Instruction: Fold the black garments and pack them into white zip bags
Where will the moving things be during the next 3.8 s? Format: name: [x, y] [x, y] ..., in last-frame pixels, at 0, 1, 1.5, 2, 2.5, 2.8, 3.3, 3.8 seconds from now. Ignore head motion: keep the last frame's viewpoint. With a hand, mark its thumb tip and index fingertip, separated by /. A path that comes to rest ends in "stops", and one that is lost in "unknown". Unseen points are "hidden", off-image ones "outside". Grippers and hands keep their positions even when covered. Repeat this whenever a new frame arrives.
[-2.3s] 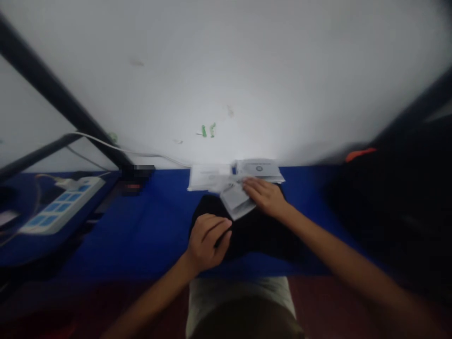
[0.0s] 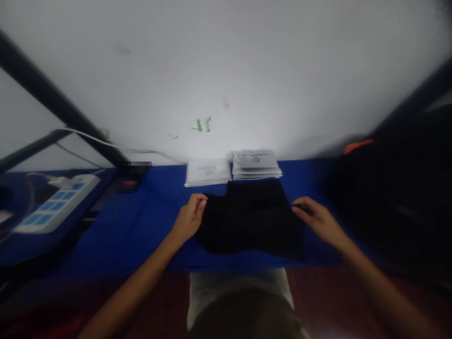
black garment: [249, 219] [252, 217] [253, 216] [242, 216] [246, 218] [255, 215] [272, 209] [258, 204]
left hand: [204, 202]/[205, 200] [231, 187]/[234, 185] [229, 221]/[233, 220] [196, 214]/[191, 208] [225, 210]/[228, 203] [243, 223]/[245, 217] [261, 213]/[252, 195] [239, 194]/[237, 178]
right hand: [293, 209]/[292, 207] [281, 188]/[276, 186] [294, 224]/[285, 221] [282, 222]/[280, 220] [235, 200]/[235, 209] [260, 202]/[259, 199] [292, 212]/[290, 194] [269, 214]/[260, 207]

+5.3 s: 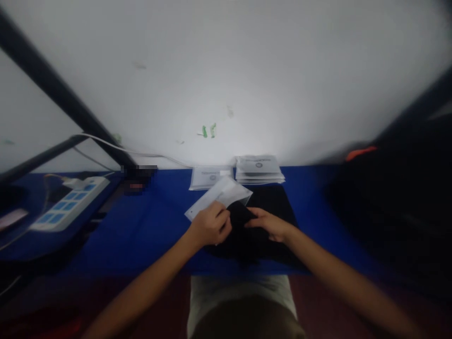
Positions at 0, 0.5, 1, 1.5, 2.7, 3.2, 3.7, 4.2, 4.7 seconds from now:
black garment: [247, 231] [246, 223] [243, 219] [243, 212] [240, 209] hidden hidden hidden hidden
white zip bag: [218, 199] [221, 200] [222, 201] [225, 207] [221, 212] [230, 208] [242, 218] [237, 210] [237, 203]
left hand: [228, 218]/[227, 220] [228, 239]/[224, 232] [228, 242]/[227, 238] [233, 240]/[232, 236] [243, 245]/[243, 241] [219, 198]/[218, 194] [240, 207]/[238, 200] [234, 196]/[232, 192] [216, 206]/[233, 219]
right hand: [245, 226]/[237, 211] [246, 209]/[246, 202] [244, 212]/[244, 203] [246, 209]/[243, 197] [226, 219]/[226, 209] [236, 215]/[236, 200] unknown

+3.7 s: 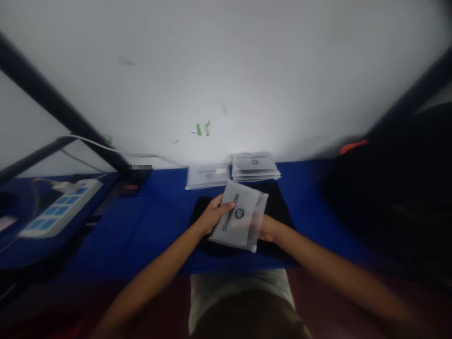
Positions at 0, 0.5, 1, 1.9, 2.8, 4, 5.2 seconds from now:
white zip bag: [239, 216] [234, 207] [233, 201] [221, 204] [247, 160] [254, 158] [254, 158]
black garment: [270, 212] [270, 212] [270, 212] [270, 212] [270, 212] [235, 228] [246, 217]
left hand: [237, 204]/[235, 198] [231, 193]/[229, 190] [213, 204]/[230, 217] [213, 217]/[208, 232] [234, 252]/[237, 236] [212, 276]/[212, 266] [228, 195]/[230, 190]

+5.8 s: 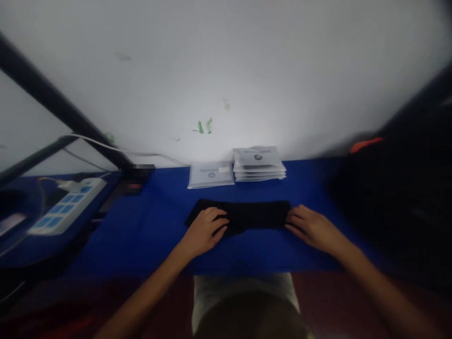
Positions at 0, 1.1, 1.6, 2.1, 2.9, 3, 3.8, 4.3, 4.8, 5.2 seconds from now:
black garment: [242, 216] [266, 208] [270, 214] [258, 222] [251, 212] [251, 212] [252, 226] [249, 214] [248, 210] [252, 204]
white zip bag: [211, 174] [211, 174] [211, 174] [211, 174] [210, 174] [210, 179] [222, 197] [223, 199] [224, 202] [228, 204]
left hand: [223, 226]/[227, 222] [244, 210]/[242, 200] [257, 215]/[249, 196] [246, 200]/[241, 185] [203, 187]/[209, 183] [204, 192]/[208, 191] [236, 212]/[230, 215] [233, 233]/[230, 228] [238, 241]/[235, 232] [243, 233]/[242, 230]
right hand: [290, 225]/[286, 225] [273, 198]/[273, 198] [289, 212]/[284, 195] [260, 219]/[250, 208] [255, 210]/[247, 195] [255, 211]/[246, 194] [250, 220]/[239, 204] [248, 205]/[243, 195] [250, 210]/[243, 189] [253, 203]/[250, 190]

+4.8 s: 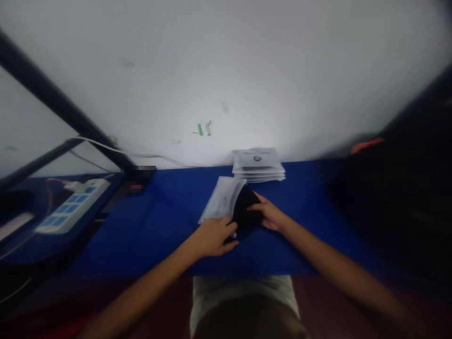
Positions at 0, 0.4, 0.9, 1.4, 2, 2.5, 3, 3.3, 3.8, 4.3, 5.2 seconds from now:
black garment: [246, 211] [249, 205] [250, 202] [249, 203] hidden hidden hidden hidden hidden hidden hidden
white zip bag: [222, 202] [226, 205] [230, 207] [228, 210] [233, 210] [229, 211] [227, 208] [222, 208] [229, 220] [252, 153] [255, 157]
left hand: [236, 242]/[233, 233] [241, 234]/[240, 231] [243, 237]/[243, 233] [250, 232]/[248, 234] [251, 234]/[255, 233] [244, 238]/[243, 239] [230, 230]/[236, 229] [227, 228]/[235, 228] [222, 234]/[231, 237] [237, 198]/[239, 192] [239, 204]/[238, 201]
right hand: [248, 211]/[241, 190] [251, 204]/[248, 191] [244, 209]/[246, 189] [238, 217]/[245, 189] [245, 217]/[241, 213] unknown

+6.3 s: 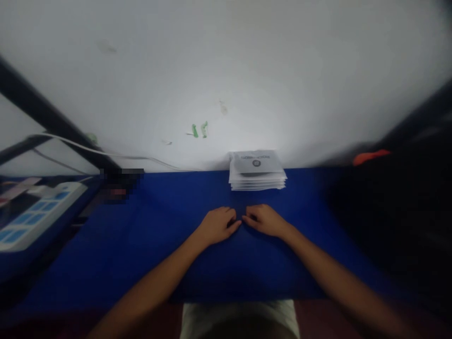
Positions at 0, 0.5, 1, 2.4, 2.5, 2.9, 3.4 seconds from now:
white zip bag: [256, 163] [256, 163] [256, 163] [253, 245] [240, 255] [228, 263] [211, 232]
left hand: [239, 222]/[233, 223] [239, 223]/[233, 224] [239, 224]/[233, 223] [222, 195]/[225, 201] [228, 200]/[229, 209] [235, 212]/[233, 220] [209, 191]/[210, 196]
right hand: [244, 218]/[253, 222] [245, 219]/[252, 223] [245, 219]/[252, 223] [255, 208]/[249, 212] [244, 218]/[240, 222] [239, 209]/[241, 218] [229, 238]/[236, 246]

